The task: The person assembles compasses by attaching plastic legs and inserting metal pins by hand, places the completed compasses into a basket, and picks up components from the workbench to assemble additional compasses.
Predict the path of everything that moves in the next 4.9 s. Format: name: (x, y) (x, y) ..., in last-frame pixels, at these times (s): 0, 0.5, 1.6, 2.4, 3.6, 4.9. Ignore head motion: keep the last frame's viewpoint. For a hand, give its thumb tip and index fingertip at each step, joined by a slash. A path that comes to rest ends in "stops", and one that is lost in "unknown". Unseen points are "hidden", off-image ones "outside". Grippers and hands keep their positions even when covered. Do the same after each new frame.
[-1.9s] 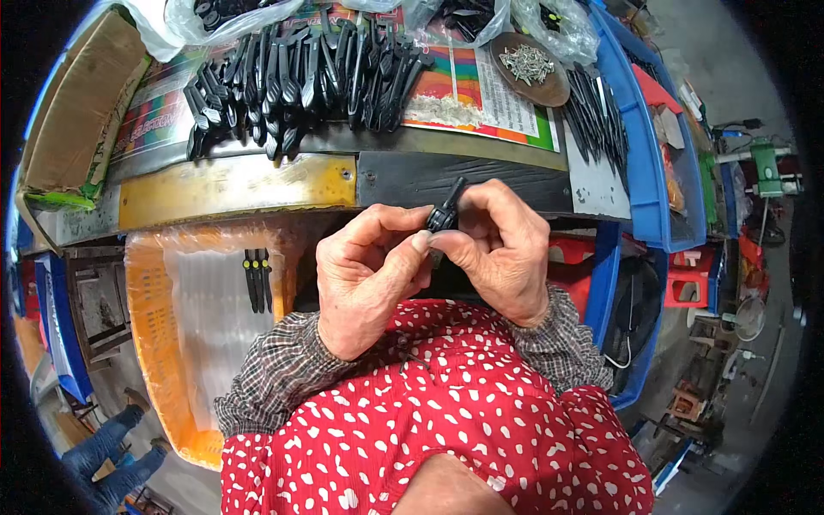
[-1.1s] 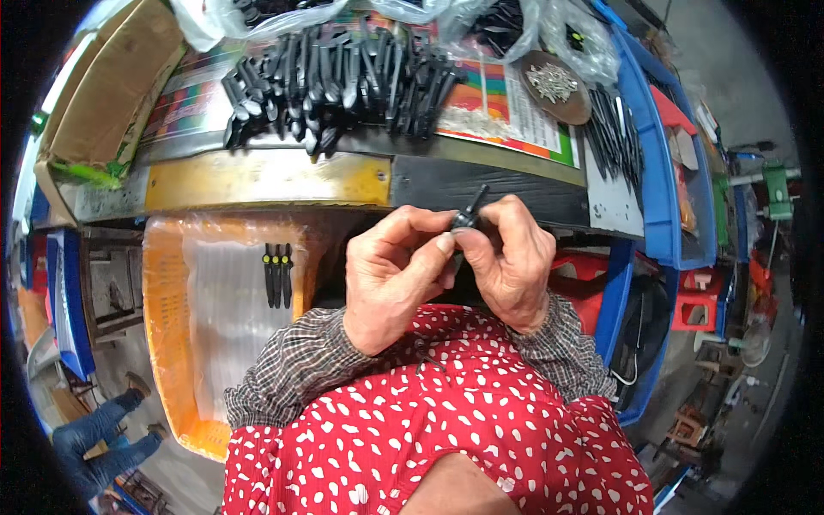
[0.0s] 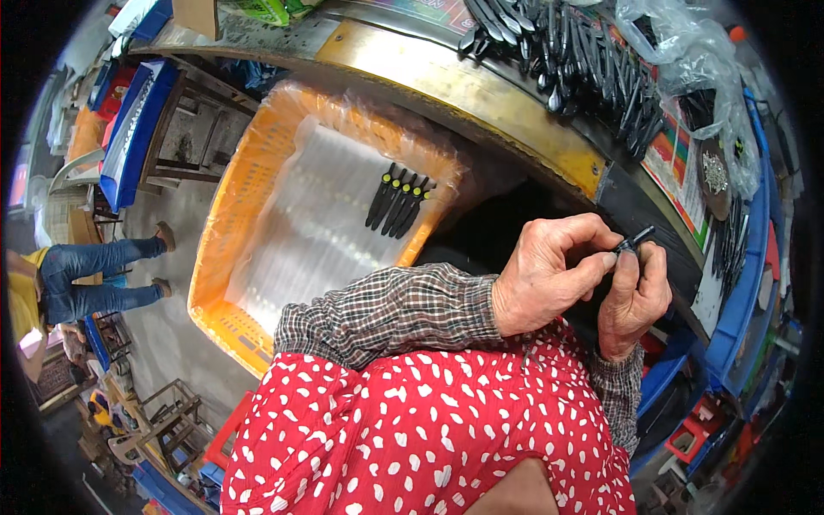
black compass with yellow hub: (623, 247) (593, 245) (462, 217) (546, 236) (502, 232) (488, 233)
left hand: (610, 261)/(619, 248) (576, 261)/(586, 236) (455, 236)/(456, 204) (534, 255)/(540, 221) (500, 210)/(509, 196) (488, 252)/(483, 245)
right hand: (624, 248)/(629, 257) (605, 245)/(617, 247) (508, 247)/(523, 233) (544, 247)/(552, 224) (501, 274)/(510, 259) (508, 271)/(509, 272)

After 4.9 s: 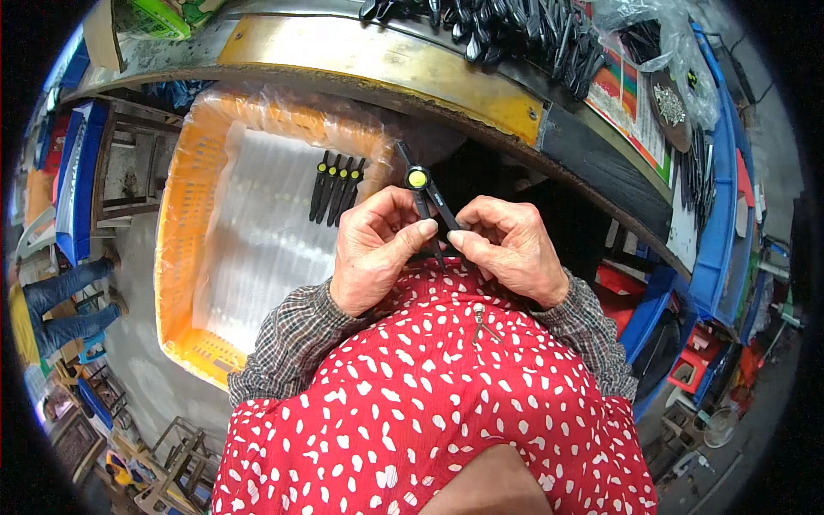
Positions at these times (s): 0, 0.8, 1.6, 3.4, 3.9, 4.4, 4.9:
black compass with yellow hub: (427, 203) (420, 209) (425, 207) (311, 184) (310, 190) (313, 184) (313, 184)
left hand: (431, 223)/(425, 217) (421, 235)/(437, 203) (414, 221)/(437, 178) (311, 172)/(308, 160) (307, 182)/(308, 165) (301, 92)/(298, 79) outside
right hand: (458, 239)/(460, 240) (450, 243)/(451, 243) (445, 242)/(444, 243) (450, 230)/(456, 227) (457, 234)/(466, 225) (487, 232)/(496, 220) (516, 237)/(526, 223)

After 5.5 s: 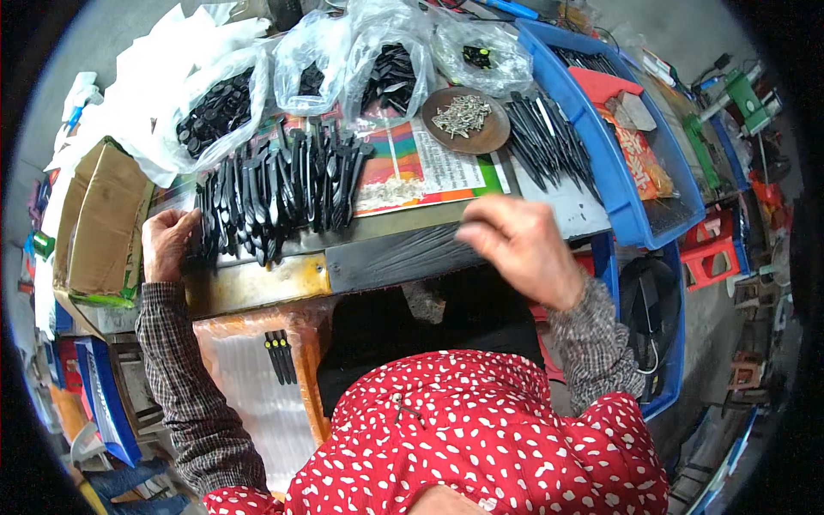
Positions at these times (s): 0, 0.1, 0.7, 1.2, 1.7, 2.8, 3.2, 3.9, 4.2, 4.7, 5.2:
black plastic compass leg: (194, 238) (194, 239) (181, 244) (226, 165) (273, 104) (312, 82) (297, 69) (332, 198) (340, 246) (347, 265) (355, 273)
black pointed compass leg: hidden hidden hidden hidden hidden (545, 134) (502, 134) (450, 228) (421, 275) (411, 296) (410, 298)
small black plastic spacer: hidden hidden hidden hidden hidden hidden hidden (377, 211) (387, 250) (392, 266) (394, 271)
left hand: (197, 213)/(193, 228) (194, 215)/(192, 225) (176, 215)/(177, 212) (232, 172)/(234, 178) (279, 114)/(280, 114) (316, 93)/(305, 88) (312, 79)/(306, 81) (366, 209)/(367, 209) (375, 251)/(374, 243) (382, 270)/(380, 257) (386, 272)/(384, 264)
right hand: (464, 233)/(475, 222) (501, 180)/(510, 173) (544, 119)/(554, 120) (545, 116)/(550, 120) (549, 125)/(556, 124) (537, 131)/(542, 123) (508, 150)/(506, 137) (444, 244)/(445, 234) (419, 292)/(417, 271) (411, 312)/(407, 290) (412, 316)/(408, 298)

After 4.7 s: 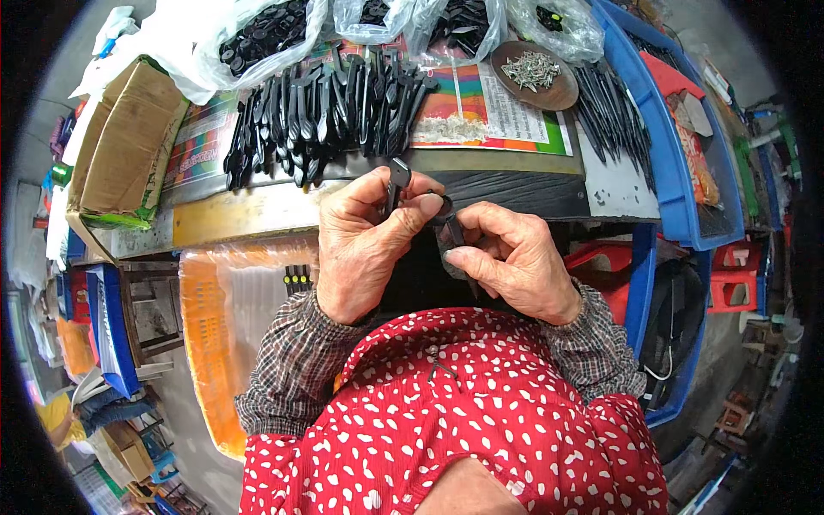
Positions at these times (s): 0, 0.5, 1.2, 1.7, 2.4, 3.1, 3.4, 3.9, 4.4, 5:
black plastic compass leg: (393, 196) (399, 208) (396, 217) (399, 222) (427, 261) (432, 273) (433, 270) (441, 282) (447, 256) (451, 238)
black pointed compass leg: (457, 243) (454, 247) (454, 259) (452, 263) (456, 264) (450, 268) (446, 267) (457, 276) (463, 265) (467, 247)
small black plastic spacer: (444, 205) (443, 214) (442, 225) (437, 228) (444, 225) hidden hidden hidden hidden hidden
left hand: (433, 207)/(431, 193) (435, 212)/(433, 203) (430, 223)/(428, 212) (423, 224)/(423, 208) (428, 264)/(429, 254) (437, 255)/(440, 253) (436, 252)/(441, 249) (449, 273)/(442, 267) (454, 259)/(455, 255) (452, 241)/(459, 238)
right hand: (455, 262)/(453, 237) (453, 267)/(452, 248) (449, 277)/(446, 257) (449, 282)/(442, 258) (452, 279)/(447, 230) (445, 278)/(443, 223) (439, 274)/(438, 221) (453, 249)/(460, 250) (460, 243)/(462, 243) (461, 225)/(465, 222)

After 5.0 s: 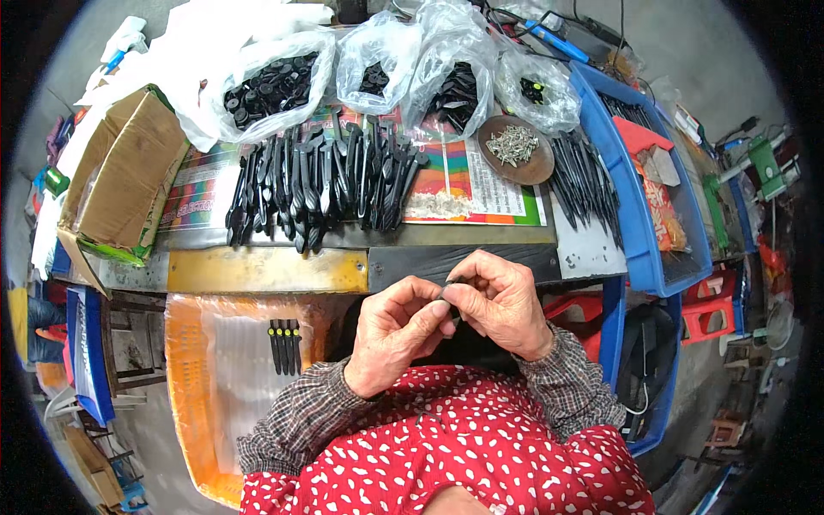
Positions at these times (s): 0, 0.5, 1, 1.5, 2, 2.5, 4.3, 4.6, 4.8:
black plastic compass leg: (439, 304) (417, 293) (412, 291) (401, 292) (374, 297) (359, 307) (416, 321) stops
black pointed compass leg: (453, 312) (423, 304) (417, 302) hidden hidden hidden (428, 332) stops
left hand: (440, 306)/(445, 303) (421, 302)/(422, 296) (412, 300)/(414, 292) (402, 302)/(405, 297) (374, 308)/(378, 303) (357, 313)/(361, 308) (412, 323)/(419, 322) stops
right hand: (448, 293)/(452, 289) (476, 192)/(480, 183) (481, 179)/(485, 171) (451, 166)/(454, 157) (317, 102)/(317, 94) (296, 95)/(294, 93) (459, 275)/(449, 265) (458, 272)/(448, 264) (450, 280)/(441, 272)

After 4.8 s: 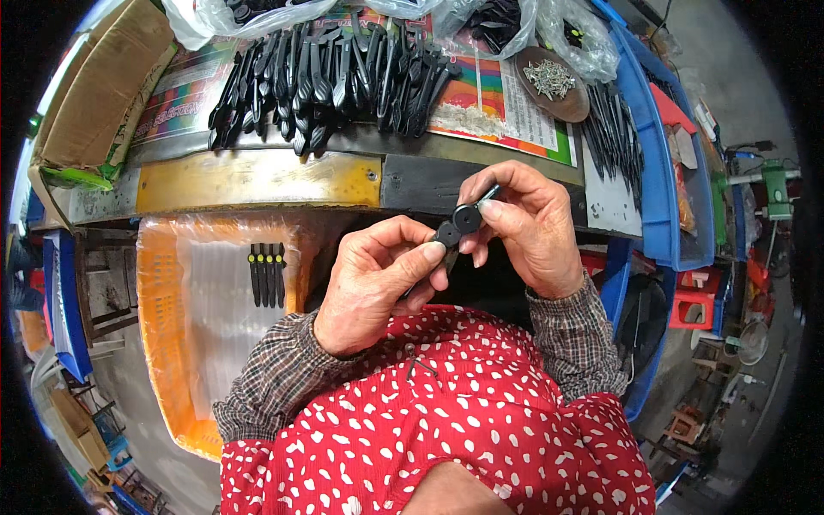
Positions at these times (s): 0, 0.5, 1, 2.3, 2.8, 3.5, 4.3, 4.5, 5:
black plastic compass leg: (435, 246) (439, 255) (423, 268) (457, 277) (463, 286) (458, 303) (457, 244) hidden hidden
black pointed compass leg: (449, 259) hidden hidden (465, 294) (476, 296) (485, 300) hidden hidden hidden
round black compass head with stem: (471, 216) (470, 237) (466, 246) (477, 261) (482, 267) (488, 266) (476, 229) hidden hidden
left hand: (434, 248)/(440, 252) (441, 264)/(446, 260) (437, 271)/(439, 256) (460, 278)/(464, 277) (466, 280)/(469, 288) (475, 276)/(474, 285) (464, 242)/(466, 242) unknown
right hand: (486, 203)/(474, 192) (480, 230)/(469, 215) (479, 236)/(470, 226) (480, 246)/(476, 240) (487, 250)/(480, 253) (494, 251)/(488, 253) (557, 122)/(566, 98) (545, 122)/(557, 95) (552, 126)/(562, 107)

